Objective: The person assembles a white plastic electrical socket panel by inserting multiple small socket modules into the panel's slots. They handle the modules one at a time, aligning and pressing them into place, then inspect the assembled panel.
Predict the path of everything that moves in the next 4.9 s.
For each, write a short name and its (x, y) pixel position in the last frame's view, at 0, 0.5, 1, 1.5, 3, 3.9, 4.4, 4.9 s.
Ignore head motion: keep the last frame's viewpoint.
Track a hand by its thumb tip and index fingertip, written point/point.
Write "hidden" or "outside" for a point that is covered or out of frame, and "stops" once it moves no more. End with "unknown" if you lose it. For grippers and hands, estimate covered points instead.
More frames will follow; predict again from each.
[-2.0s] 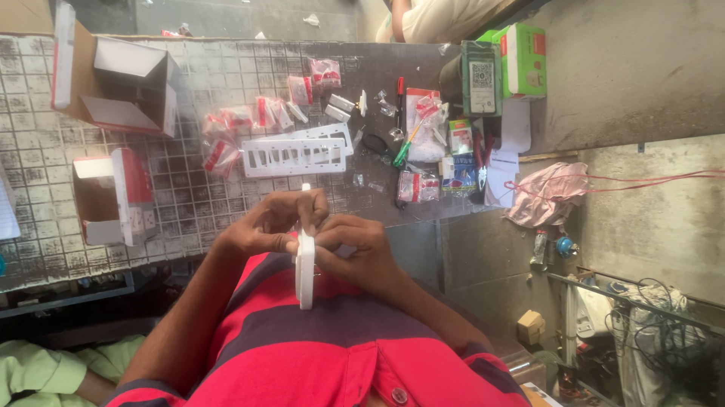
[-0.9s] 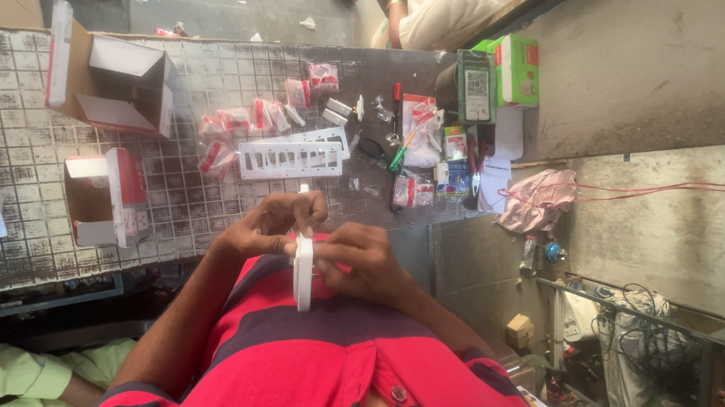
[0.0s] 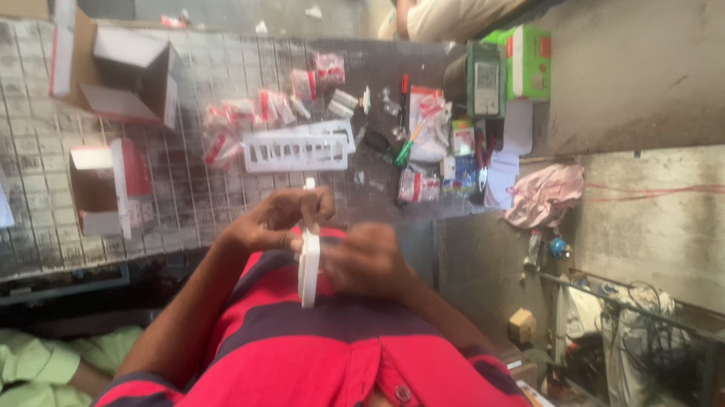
white switch and socket panel: (309, 246) (309, 246) (302, 253) (289, 222) (295, 168) stops
small red and white cardboard box: (112, 189) (112, 189) (112, 189) (112, 189) (122, 179) (131, 186) (138, 183) (137, 181)
left hand: (295, 252)/(306, 236) (295, 252)/(305, 238) (285, 260)/(297, 245) (268, 212)/(282, 206) (124, 179)/(110, 173) (139, 135)/(86, 141) (136, 142)/(115, 144) (124, 126)/(122, 145)
right hand: (328, 263)/(323, 254) (327, 264)/(320, 256) (320, 265)/(317, 254) (347, 164)/(343, 163) (241, 136)/(212, 116) (204, 193)/(202, 178) (211, 192)/(211, 176) (211, 190)/(210, 174)

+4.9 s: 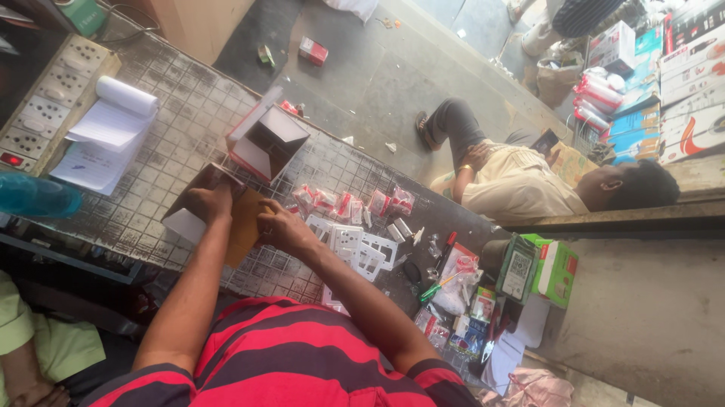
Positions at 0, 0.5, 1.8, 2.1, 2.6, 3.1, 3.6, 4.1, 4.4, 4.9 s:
white socket module: hidden hidden (306, 265) (328, 275) (364, 279) (368, 291) (360, 298) (381, 297) (387, 299) (387, 299)
white socket module: hidden hidden hidden hidden (367, 312) (359, 327) (346, 330) (357, 317) (368, 310) (373, 286)
clear wrapper with red stripe: hidden hidden (306, 262) (324, 269) (355, 271) (353, 283) (338, 286) (347, 268) (332, 273) hidden
clear wrapper with red stripe: hidden hidden hidden hidden (367, 312) (359, 327) (346, 330) (357, 317) (367, 311) (375, 287)
left hand: (228, 167)/(214, 178) (232, 159)/(225, 167) (304, 255)/(302, 255) (313, 250)/(322, 258) (351, 275)/(362, 261) (352, 285)/(350, 282) (331, 287)/(324, 285) (345, 258)/(346, 259) (340, 248)/(326, 257) (367, 294)/(379, 280)
right hand: (255, 245)/(263, 232) (255, 242)/(259, 225) (312, 272)/(307, 265) (335, 277)/(334, 271) (380, 280)/(373, 281) (362, 286)/(360, 279) (349, 292)/(346, 289) (369, 282)/(364, 277) (398, 284)/(391, 277) (392, 280)/(390, 269)

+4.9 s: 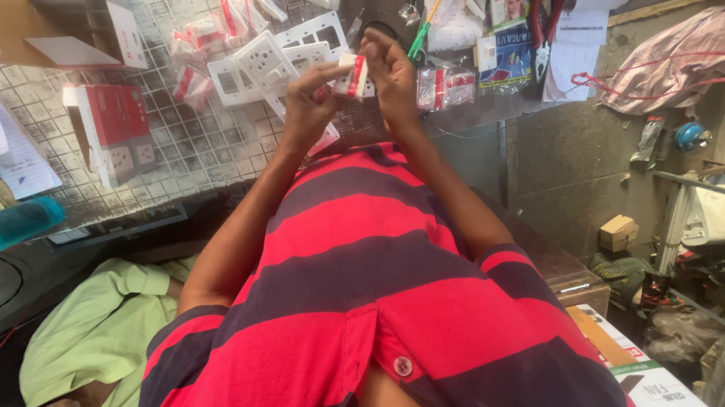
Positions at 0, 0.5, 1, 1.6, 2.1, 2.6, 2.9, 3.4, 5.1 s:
large open cardboard box: (77, 34) (77, 34) (77, 34) (77, 34) (77, 34) (77, 34) (77, 34) (77, 34) (46, 13)
white socket module: (353, 76) (338, 63) (336, 71) (341, 82) (339, 72) (348, 79) (349, 83) (376, 67) hidden
clear wrapper with red stripe: (356, 76) (338, 67) (336, 71) (339, 81) (336, 72) (343, 78) (343, 83) (303, 65) (93, 33)
left hand: (352, 91)/(353, 64) (330, 72)/(329, 67) (344, 78)/(335, 57) (338, 93)/(341, 84) (329, 79)/(326, 86) (329, 79)/(333, 69) (328, 84)/(335, 75) (289, 56)/(286, 71) (66, 24)/(73, 29)
right hand: (369, 51)/(364, 39) (356, 70)/(359, 66) (362, 78)/(360, 92) (362, 72)/(361, 76) (360, 78)/(352, 65) (362, 81)/(353, 74) (356, 83)/(353, 79) (382, 64)/(383, 52) (104, 11)/outside

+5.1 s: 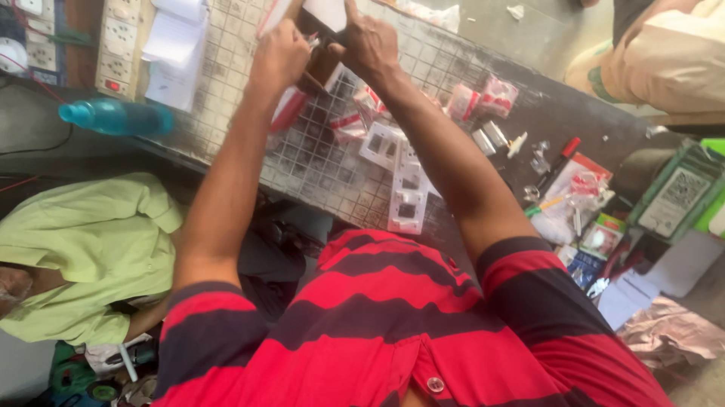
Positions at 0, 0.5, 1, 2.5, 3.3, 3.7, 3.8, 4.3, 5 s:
white socket module: hidden hidden (448, 164) (417, 192) (404, 199) (401, 183) (403, 185) (407, 190) (409, 194)

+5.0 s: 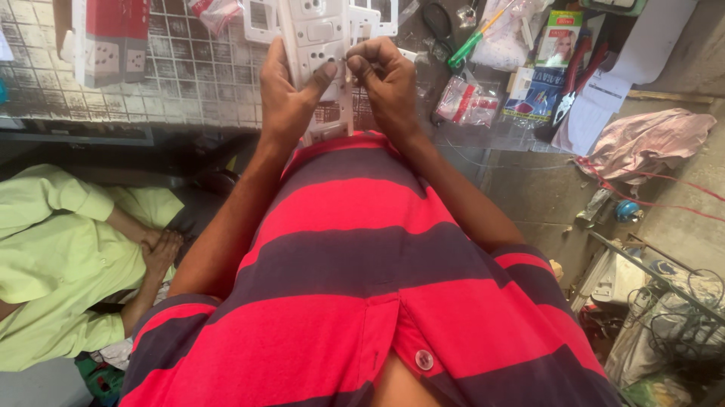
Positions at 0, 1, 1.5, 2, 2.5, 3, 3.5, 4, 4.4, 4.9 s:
white switch and socket panel: (321, 61) (276, 59) (292, 71) (303, 72) (318, 65) (325, 61) (328, 61) (334, 60) (341, 64) (343, 65)
white socket module: (321, 62) (308, 63) (301, 63) hidden hidden hidden hidden hidden hidden hidden
left hand: (335, 64)/(317, 45) (252, 33)/(285, 14) (261, 57)/(334, 35) (289, 47)/(326, 70) (299, 45)/(337, 59) (313, 25)/(344, 51) (311, 25)/(345, 51) (317, 26)/(344, 55) (326, 32)/(350, 52) (326, 31)/(357, 46)
right hand: (347, 59)/(347, 57) (390, 70)/(396, 54) (396, 38)/(401, 39) (322, 67)/(329, 58) (335, 58)/(338, 48) (343, 43)/(340, 35) (345, 41)/(347, 36) (347, 47)/(349, 36) (359, 51)/(356, 39) (354, 58)/(354, 40)

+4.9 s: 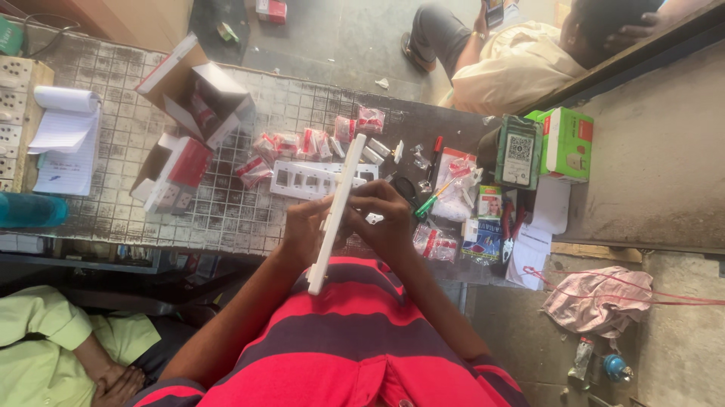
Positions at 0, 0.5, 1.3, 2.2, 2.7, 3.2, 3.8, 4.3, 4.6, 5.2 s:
white switch and socket panel: (338, 214) (339, 216) (341, 216) (345, 210) (336, 210) (336, 216) (338, 217) (332, 215) (308, 204) (332, 216)
white socket module: hidden hidden hidden hidden hidden hidden hidden hidden (304, 204) (333, 215)
left hand: (327, 194)/(347, 204) (329, 196)/(354, 200) (333, 196)/(355, 204) (332, 198)/(354, 210) (320, 203)/(338, 224) (324, 205)/(346, 215) (325, 201)/(350, 212) (314, 204)/(340, 212) (318, 212)/(312, 185) (328, 225)/(323, 191)
right hand: (346, 210)/(346, 199) (347, 207)/(351, 200) (349, 208)/(354, 200) (357, 194)/(370, 180) (342, 206)/(360, 183) (347, 207)/(361, 189) (350, 206)/(363, 190) (354, 201)/(361, 192) (393, 191)/(392, 187) (367, 208)/(367, 209)

